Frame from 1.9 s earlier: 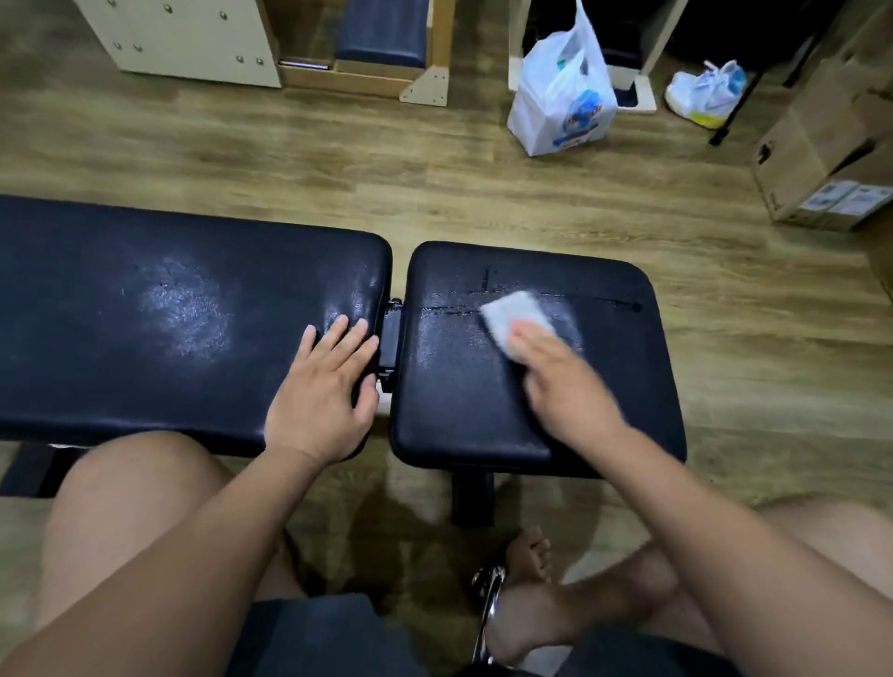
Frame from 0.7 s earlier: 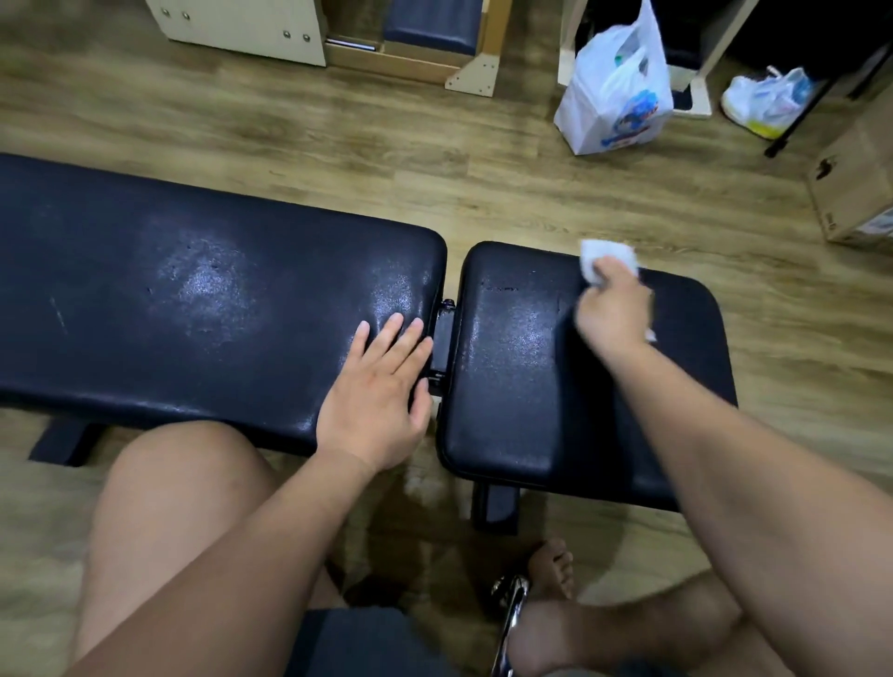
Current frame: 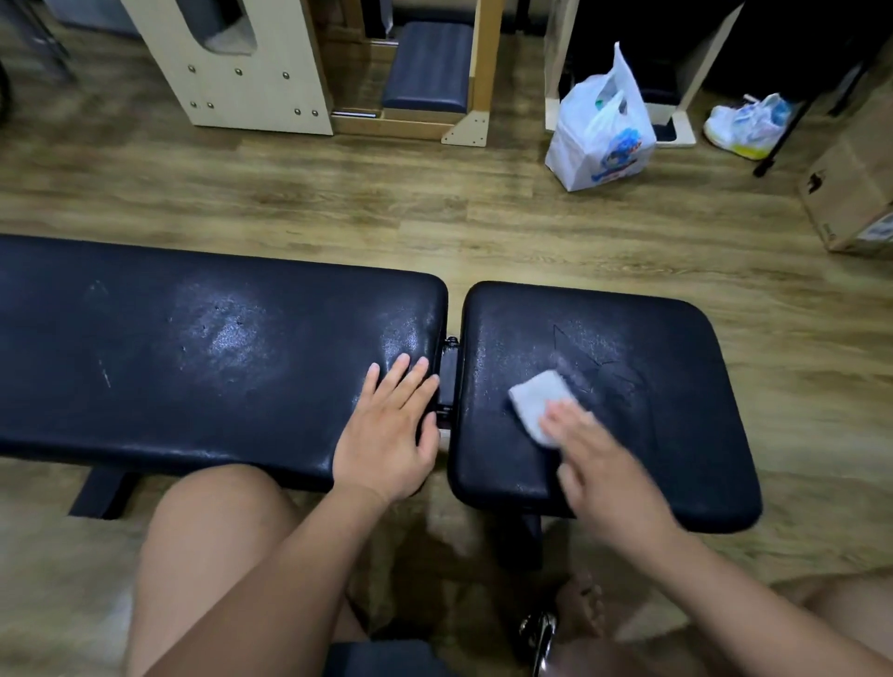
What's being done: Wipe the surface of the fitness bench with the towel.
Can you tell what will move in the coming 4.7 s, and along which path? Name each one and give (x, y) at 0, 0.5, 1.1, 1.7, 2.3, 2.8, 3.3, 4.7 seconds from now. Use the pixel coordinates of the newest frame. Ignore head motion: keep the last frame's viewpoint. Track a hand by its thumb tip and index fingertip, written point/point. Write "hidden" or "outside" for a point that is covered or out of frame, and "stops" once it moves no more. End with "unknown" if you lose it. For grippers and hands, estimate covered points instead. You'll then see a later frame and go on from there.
small white towel: (550, 412) (524, 389) (498, 293) (475, 473) (664, 339) (538, 443) (724, 472) (607, 544)
left hand: (431, 413)/(430, 378) (431, 412)/(431, 380) (428, 412)/(431, 376) (425, 417)/(431, 387) (425, 413)/(431, 384) (428, 415)/(431, 382) (422, 410)/(434, 382) (582, 512)/(572, 505)
right hand: (585, 450)/(564, 413) (516, 432)/(501, 397) (488, 324)/(493, 291) (507, 516)/(476, 473) (674, 350)/(662, 324) (517, 484)/(521, 433) (739, 523)/(721, 486) (603, 565)/(617, 494)

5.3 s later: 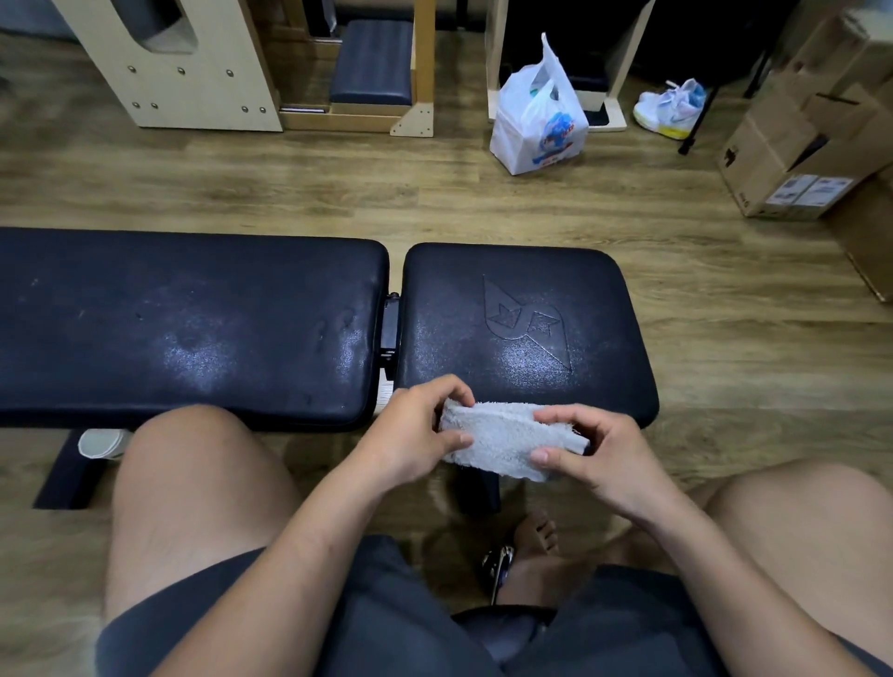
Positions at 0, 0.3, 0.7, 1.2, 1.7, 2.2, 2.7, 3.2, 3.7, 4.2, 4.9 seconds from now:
small white towel: (509, 438) (509, 442) (519, 445) (501, 424) (484, 403) (503, 368) (433, 368) (611, 354) (424, 247) (307, 312) (455, 440)
left hand: (472, 439)/(468, 412) (464, 425)/(460, 412) (464, 427)/(460, 414) (450, 417)/(450, 405) (428, 391)/(432, 384) (430, 365)/(434, 337) (381, 376)/(383, 337) (387, 392)/(367, 330) (325, 401)/(298, 335) (320, 406)/(263, 301) (439, 385)/(428, 404)
right hand: (530, 462)/(535, 424) (538, 456)/(539, 425) (552, 456)/(556, 442) (542, 435)/(556, 435) (528, 418)/(533, 416) (548, 361)/(549, 341) (403, 400)/(403, 369) (603, 378)/(609, 361) (436, 245)/(432, 233) (322, 311)/(314, 307) (450, 416)/(436, 413)

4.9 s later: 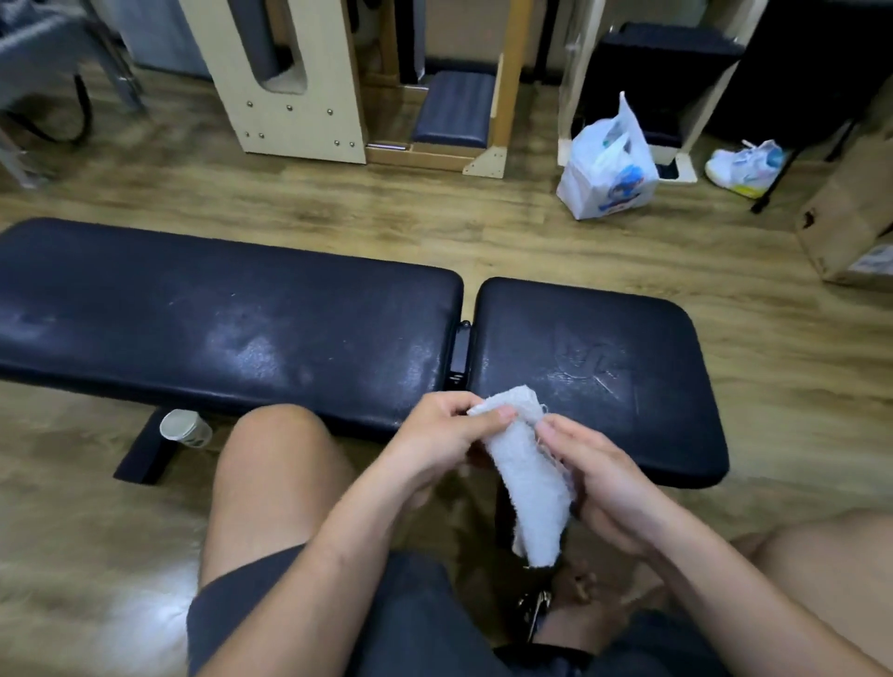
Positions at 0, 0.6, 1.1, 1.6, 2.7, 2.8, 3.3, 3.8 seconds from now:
small white towel: (529, 468) (547, 371) (502, 321) (478, 307) (546, 289) (564, 292) (505, 287) (575, 292)
left hand: (519, 412)/(505, 429) (443, 412)/(433, 327) (435, 418)/(428, 322) stops
right hand: (527, 443)/(510, 438) (548, 372)/(564, 342) (487, 354)/(495, 319) (474, 338)/(477, 326) (532, 270)/(542, 285) (559, 275)/(571, 289) (503, 280)/(499, 283) (566, 294)/(570, 294)

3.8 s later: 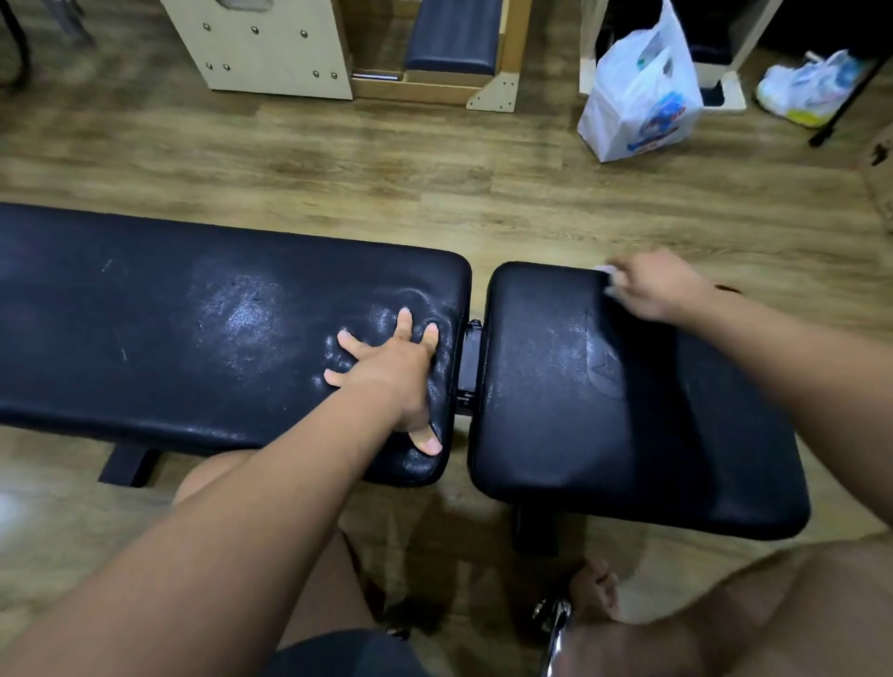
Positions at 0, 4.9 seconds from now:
small white towel: (613, 279) (120, 424)
left hand: (437, 456)/(436, 326) outside
right hand: (601, 282)/(605, 281) (113, 425)/(131, 424)

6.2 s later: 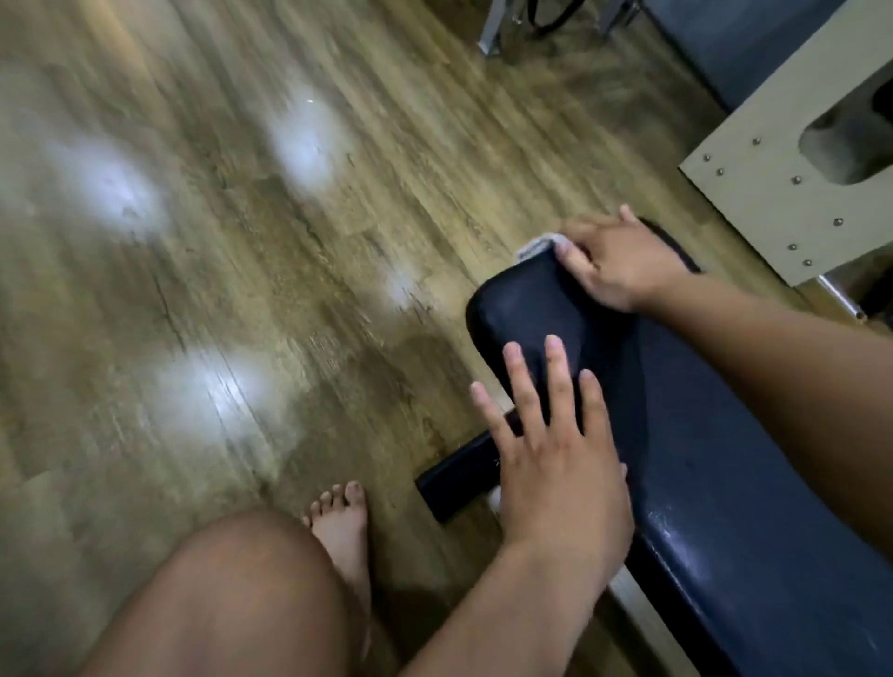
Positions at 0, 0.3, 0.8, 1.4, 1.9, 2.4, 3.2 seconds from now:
small white towel: (541, 247) (607, 253) (700, 262) outside outside hidden hidden
left hand: (621, 442)/(582, 346) (628, 437)/(636, 337) (612, 470)/(632, 348) outside outside unknown
right hand: (571, 235)/(571, 246) (533, 250)/(528, 262) (713, 265)/(696, 283) outside outside unknown

